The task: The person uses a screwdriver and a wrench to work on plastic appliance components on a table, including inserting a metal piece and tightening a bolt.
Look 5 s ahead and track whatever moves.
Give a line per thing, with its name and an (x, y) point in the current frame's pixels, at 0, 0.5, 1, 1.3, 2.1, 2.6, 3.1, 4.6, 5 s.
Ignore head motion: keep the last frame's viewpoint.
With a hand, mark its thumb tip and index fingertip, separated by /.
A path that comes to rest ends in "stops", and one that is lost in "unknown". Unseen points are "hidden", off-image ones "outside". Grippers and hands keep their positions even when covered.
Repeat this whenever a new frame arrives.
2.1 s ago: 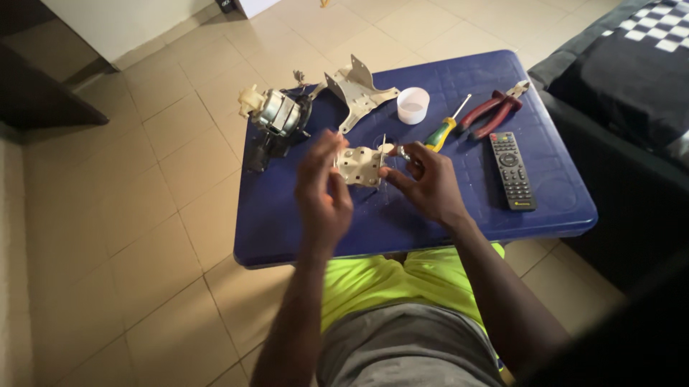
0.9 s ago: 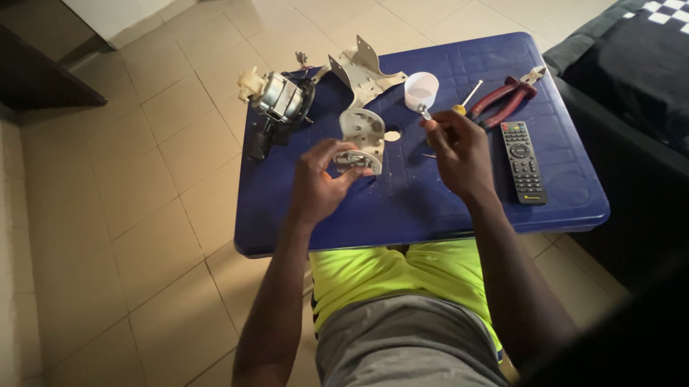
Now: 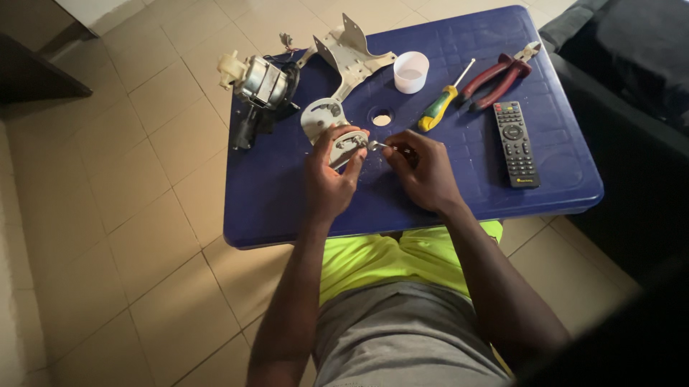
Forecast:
small silver wrench: (390, 147) (385, 144) (374, 140) (370, 134) (376, 142) (385, 129) (364, 124) (374, 155) (377, 161)
right hand: (387, 151)/(388, 145) (379, 147)/(381, 139) (378, 147)/(372, 141) (382, 137)/(370, 137) (394, 139)/(386, 141) (372, 138)/(372, 135) (384, 132)/(378, 120) (364, 149)/(373, 136) (363, 141)/(374, 138)

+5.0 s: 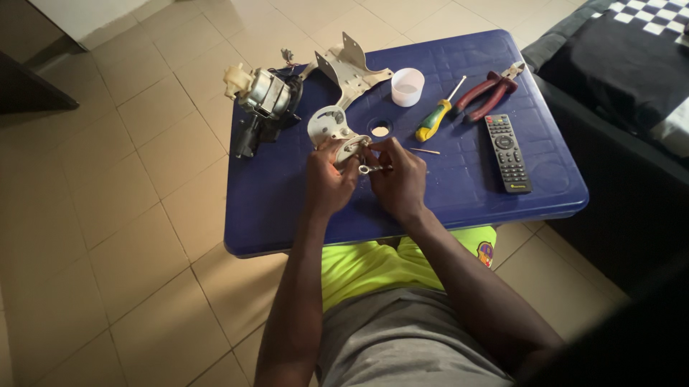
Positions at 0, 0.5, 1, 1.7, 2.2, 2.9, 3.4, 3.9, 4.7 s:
small silver wrench: (377, 169) (377, 170) (377, 164) (377, 165) (376, 172) (378, 176) (376, 180) (374, 141) (375, 131)
right hand: (363, 149)/(373, 147) (363, 151)/(371, 146) (363, 150)/(373, 143) (362, 151)/(373, 142) (359, 151)/(371, 142) (362, 150)/(372, 140) (357, 154)/(363, 144) (379, 142)/(369, 149) (367, 135)/(382, 130)

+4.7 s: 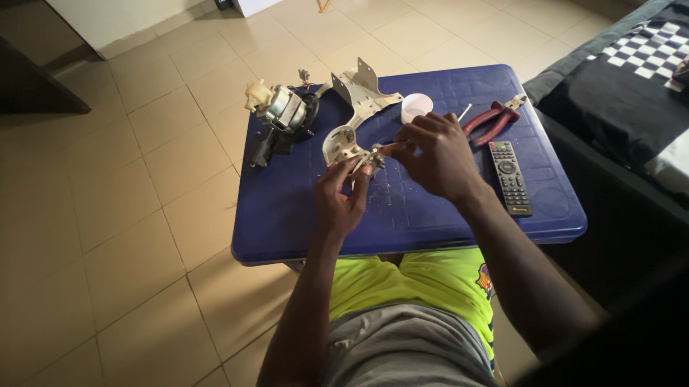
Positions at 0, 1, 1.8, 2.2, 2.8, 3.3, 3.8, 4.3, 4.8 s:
beige U-shaped plastic bracket with round ends: (349, 153) (349, 155) (351, 155) (352, 150) (348, 151) (344, 150) (352, 152) (363, 152) (357, 151)
small silver wrench: (392, 149) (392, 157) (397, 156) (405, 145) (402, 142) (380, 142) (436, 154) (442, 166) (436, 166)
left hand: (367, 168)/(368, 160) (371, 172)/(367, 155) (369, 171)/(367, 160) (370, 165)/(369, 158) (374, 167)/(371, 163) (371, 169)/(370, 162) (376, 166)/(368, 151) (387, 164)/(384, 147) (381, 167)/(381, 164)
right hand: (384, 152)/(399, 148) (381, 168)/(386, 156) (381, 164)/(395, 154) (404, 146)/(403, 138) (387, 140)/(389, 142) (365, 146)/(373, 147) (438, 140)/(429, 155) (445, 153)/(428, 163) (437, 155)/(421, 167)

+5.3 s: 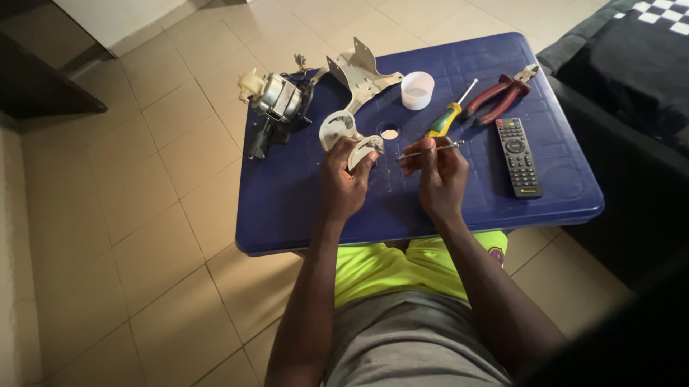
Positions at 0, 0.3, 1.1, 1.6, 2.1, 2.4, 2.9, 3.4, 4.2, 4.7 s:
small silver wrench: (430, 151) (427, 149) (401, 146) (399, 137) (402, 143) (392, 136) (396, 143) (383, 137) (380, 133) (400, 132)
left hand: (375, 152)/(371, 151) (372, 151)/(370, 147) (365, 162)/(362, 148) stops
right hand: (429, 141)/(415, 148) (427, 142)/(414, 147) (401, 139)/(397, 142) (401, 121)/(396, 136) (405, 128)/(399, 143) (384, 125)/(386, 137) (400, 129)/(392, 141) (376, 132)/(380, 142) (372, 133)/(376, 140) (400, 119)/(393, 130)

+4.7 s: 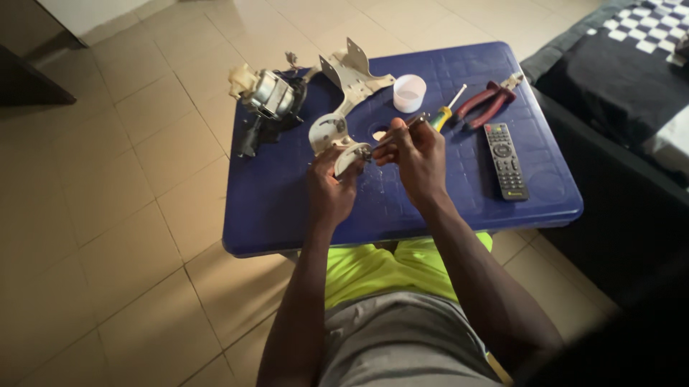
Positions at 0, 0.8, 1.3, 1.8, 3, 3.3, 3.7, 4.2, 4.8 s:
right hand: (398, 121)/(390, 132) (403, 119)/(393, 133) (403, 124)/(391, 138) (391, 130)/(387, 139) (409, 124)/(397, 137) (376, 128)/(379, 136) (375, 124)/(377, 135) (402, 123)/(393, 131) (382, 122)/(381, 129)

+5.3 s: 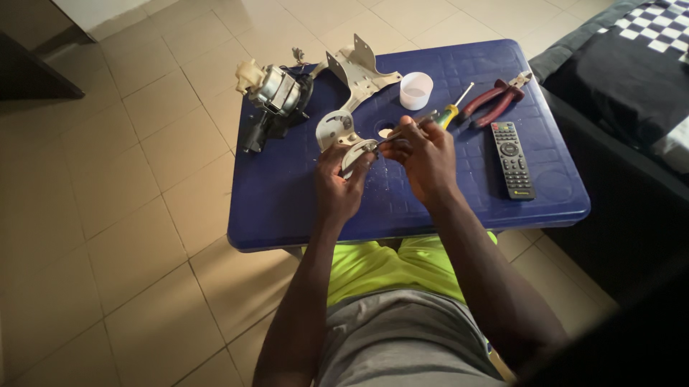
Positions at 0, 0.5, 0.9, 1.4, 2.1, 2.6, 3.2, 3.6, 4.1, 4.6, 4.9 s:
small silver wrench: (406, 130) (404, 140) (403, 145) (395, 128) (403, 126) (407, 129) (406, 130) (369, 129) (404, 129) stops
right hand: (407, 119)/(399, 127) (409, 131)/(403, 140) (414, 133)/(401, 143) (384, 125)/(385, 133) (401, 115)/(393, 123) (406, 119)/(397, 128) (403, 121)/(397, 129) (366, 133)/(370, 135) (405, 115)/(397, 124) (393, 111)/(388, 123) (394, 119)/(392, 129)

